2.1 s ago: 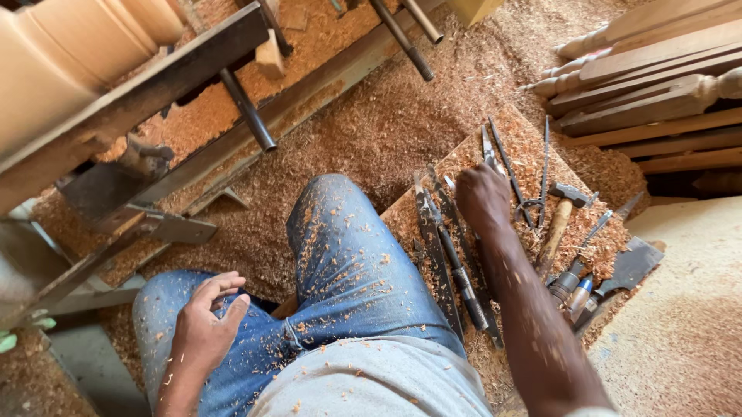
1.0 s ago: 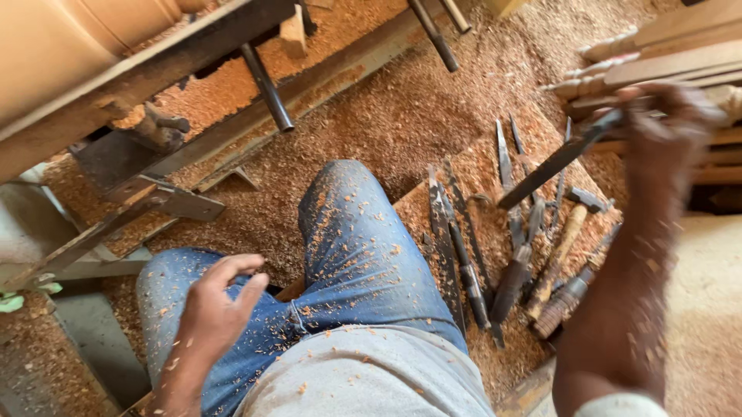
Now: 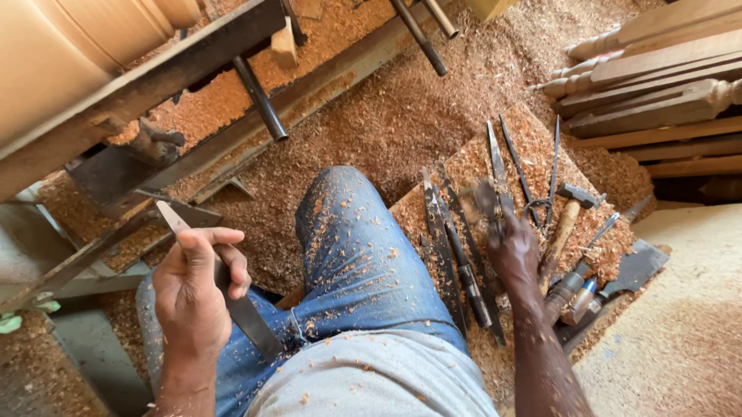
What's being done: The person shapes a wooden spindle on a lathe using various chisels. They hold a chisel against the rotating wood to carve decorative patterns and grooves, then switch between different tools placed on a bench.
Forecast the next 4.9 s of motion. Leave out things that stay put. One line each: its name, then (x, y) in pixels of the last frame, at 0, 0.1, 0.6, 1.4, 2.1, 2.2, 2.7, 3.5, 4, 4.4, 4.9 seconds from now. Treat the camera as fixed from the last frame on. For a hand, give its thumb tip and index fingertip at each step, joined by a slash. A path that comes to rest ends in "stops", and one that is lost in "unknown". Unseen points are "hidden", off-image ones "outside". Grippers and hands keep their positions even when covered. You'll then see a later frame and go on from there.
flat steel chisel without handle: (223, 279) (218, 284) (211, 286) (261, 202) (219, 166) (218, 163) (223, 164) (228, 159) (215, 162) (223, 161) (223, 153)
small flared chisel with dark handle: (493, 226) (489, 208) (469, 197) stops
left hand: (189, 234)/(235, 239) (178, 241)/(233, 239) (180, 222)/(233, 220) (177, 109)/(226, 114) (119, 77)/(180, 93) (122, 75)/(179, 88) (141, 76)/(180, 80) (129, 81)/(186, 94) (138, 73)/(193, 92) (142, 73)/(195, 91) (132, 77)/(177, 89)
right hand: (495, 233)/(508, 208) (481, 215)/(497, 190) (459, 205)/(464, 181) (308, 242)/(289, 187) (200, 179)/(203, 142) (196, 175)/(200, 139) (200, 182)/(211, 144) (211, 175)/(214, 141) (202, 191)/(211, 150) (202, 181)/(212, 143) (214, 170)/(219, 137)

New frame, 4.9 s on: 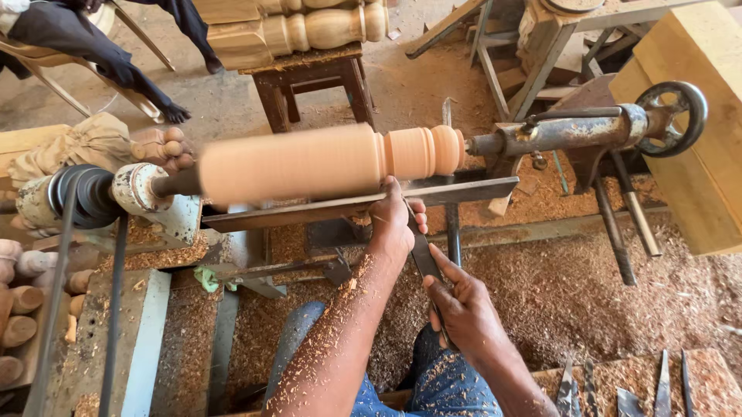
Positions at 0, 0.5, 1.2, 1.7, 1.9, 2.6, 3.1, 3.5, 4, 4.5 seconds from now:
flat steel chisel without handle: (423, 257) (425, 254) (428, 254) (443, 249) (441, 247) (400, 269) (438, 266) (394, 263) (432, 270) (437, 269)
left hand: (387, 177)/(406, 193) (391, 175)/(418, 198) (388, 177)/(420, 200) (382, 184)/(407, 195) (384, 183)/(417, 198) (406, 183)/(423, 214) (398, 178)/(421, 197) (409, 182)/(420, 194) (404, 183)/(428, 209) (403, 183)/(429, 204)
right hand: (427, 281)/(433, 251) (427, 280)/(432, 249) (433, 280)/(437, 250) (453, 266)/(451, 238) (456, 272)/(452, 239) (382, 297)/(413, 259) (427, 286)/(436, 250) (364, 283)/(400, 245) (423, 290)/(437, 258) (431, 291)/(441, 255)

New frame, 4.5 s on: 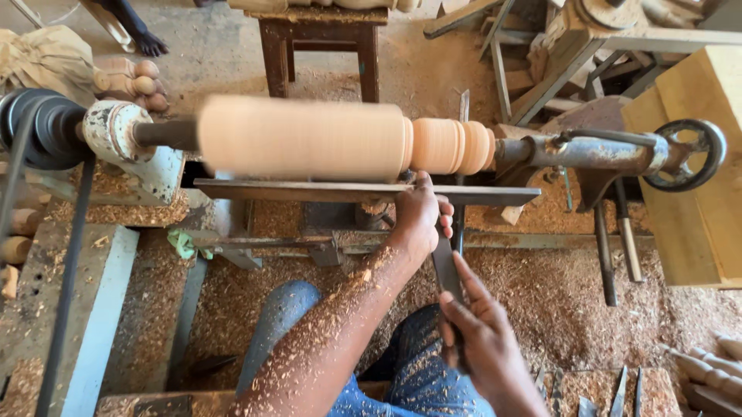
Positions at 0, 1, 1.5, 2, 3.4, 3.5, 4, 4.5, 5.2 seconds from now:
flat steel chisel without handle: (445, 269) (431, 267) (451, 265) (453, 261) (471, 247) (473, 244) (548, 353) outside outside
left hand: (419, 172)/(443, 199) (425, 176)/(433, 188) (410, 170)/(432, 190) (409, 167)/(423, 180) (401, 170)/(428, 186) (402, 169)/(425, 184) (385, 320)/(394, 310) (315, 370)/(325, 348) (328, 367)/(337, 347)
right hand: (445, 295)/(454, 256) (419, 295)/(441, 255) (446, 288)/(455, 253) (445, 290)/(451, 248) (472, 276)/(468, 237) (473, 273)/(469, 235) (546, 402)/(531, 406) outside (545, 412)/(547, 413)

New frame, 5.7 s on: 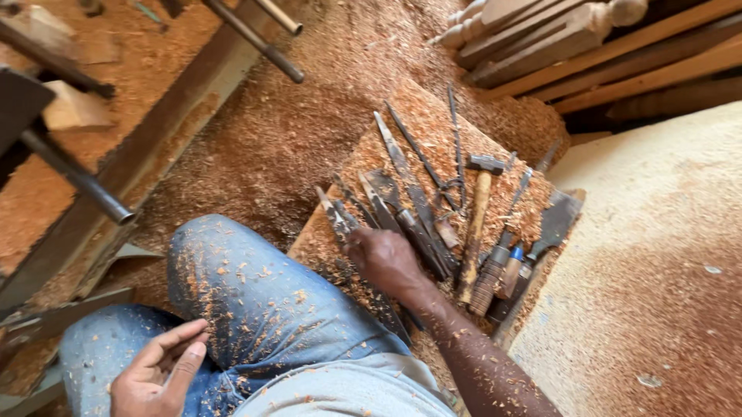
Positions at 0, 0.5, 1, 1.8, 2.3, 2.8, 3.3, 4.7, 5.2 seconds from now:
chisel with ribbed brown handle: (499, 255) (499, 255) (499, 255) (478, 288) (471, 291) stops
left hand: (198, 348)/(197, 325) (173, 361)/(170, 338) (154, 377)/(149, 355) (147, 380)/(146, 358) (146, 380)/(142, 360) (153, 368)/(151, 352) (132, 381)/(130, 364) (124, 414)/(125, 389) (131, 403)/(129, 377)
right hand: (350, 249)/(352, 249) (520, 175)/(527, 168) (517, 182)/(526, 176) (528, 181)/(533, 181) (519, 163)/(522, 158) (558, 186)/(553, 165) (556, 170)/(559, 146) (416, 205)/(418, 206) (373, 254)/(361, 235)

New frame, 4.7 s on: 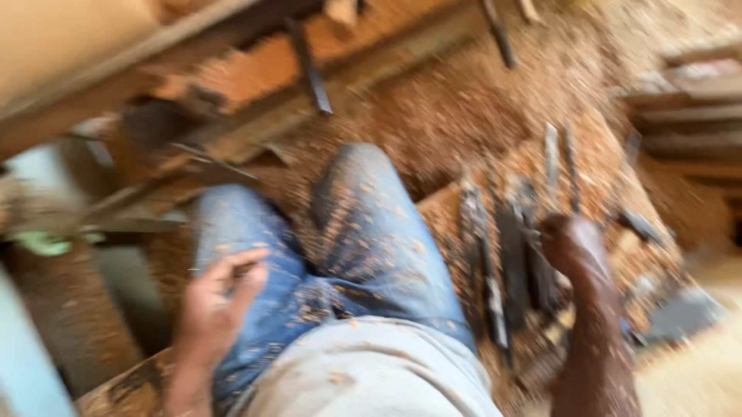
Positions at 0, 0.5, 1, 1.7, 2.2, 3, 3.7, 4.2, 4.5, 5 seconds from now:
flat steel chisel without handle: (510, 255) (510, 255) (510, 255) (495, 239) (487, 222) (496, 242) stops
long pointed steel chisel: (552, 174) (552, 174) (552, 174) (552, 174) (552, 174) (552, 174) (542, 173) (586, 202) stops
metal calipers: (595, 220) (595, 220) (595, 220) (595, 220) (595, 220) (595, 220) (595, 220) (618, 217) (633, 222) (676, 236)
left hand: (260, 274)/(263, 256) (267, 269)/(270, 248) (264, 281)/(266, 262) (260, 279)/(261, 259) (248, 282)/(251, 264) (239, 290)/(242, 269) (244, 282)/(247, 262) (240, 279)/(242, 262) (244, 277)/(248, 259) (265, 266)/(269, 248)
right hand: (544, 232)/(542, 234) (479, 257)/(476, 234) (522, 254)/(547, 236) (512, 256)/(503, 251) (492, 239)/(499, 236) (541, 235)/(541, 233) (522, 196)/(537, 182) (563, 158)/(592, 160) (591, 214)/(605, 205) (631, 272)/(628, 259)

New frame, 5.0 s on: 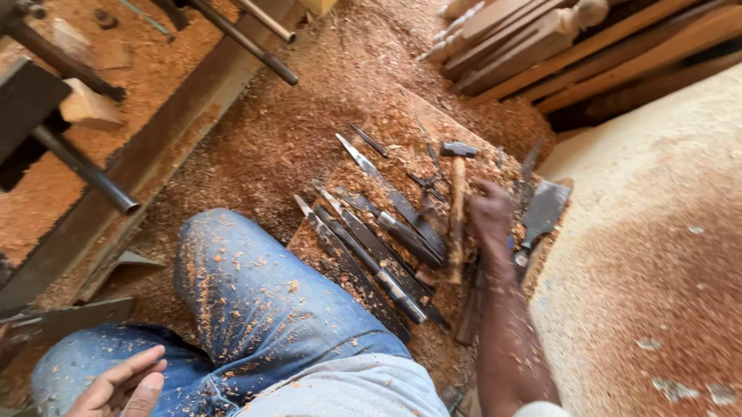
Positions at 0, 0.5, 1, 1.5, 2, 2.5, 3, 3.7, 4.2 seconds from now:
broad paddle-blade chisel: (538, 220) (538, 220) (538, 220) (538, 220) (538, 220) (538, 220) (512, 202) (488, 194) (503, 200)
dark tapered metal file: hidden (486, 165) (460, 205) (436, 193) stops
left hand: (151, 381)/(150, 359) (129, 391)/(129, 368) (118, 405)/(113, 384) (134, 373)/(130, 349) (138, 374)/(133, 354) (126, 385)/(125, 365) (125, 369)/(122, 353) (127, 370)/(124, 354) (125, 388)/(121, 369)
right hand: (483, 195)/(478, 185) (474, 186)/(495, 168) (492, 166)/(495, 159) (516, 167)/(521, 159) (519, 200)/(510, 193) (589, 163)/(580, 159) (523, 174)/(525, 181) (495, 171)/(513, 172) (520, 176)/(525, 188)

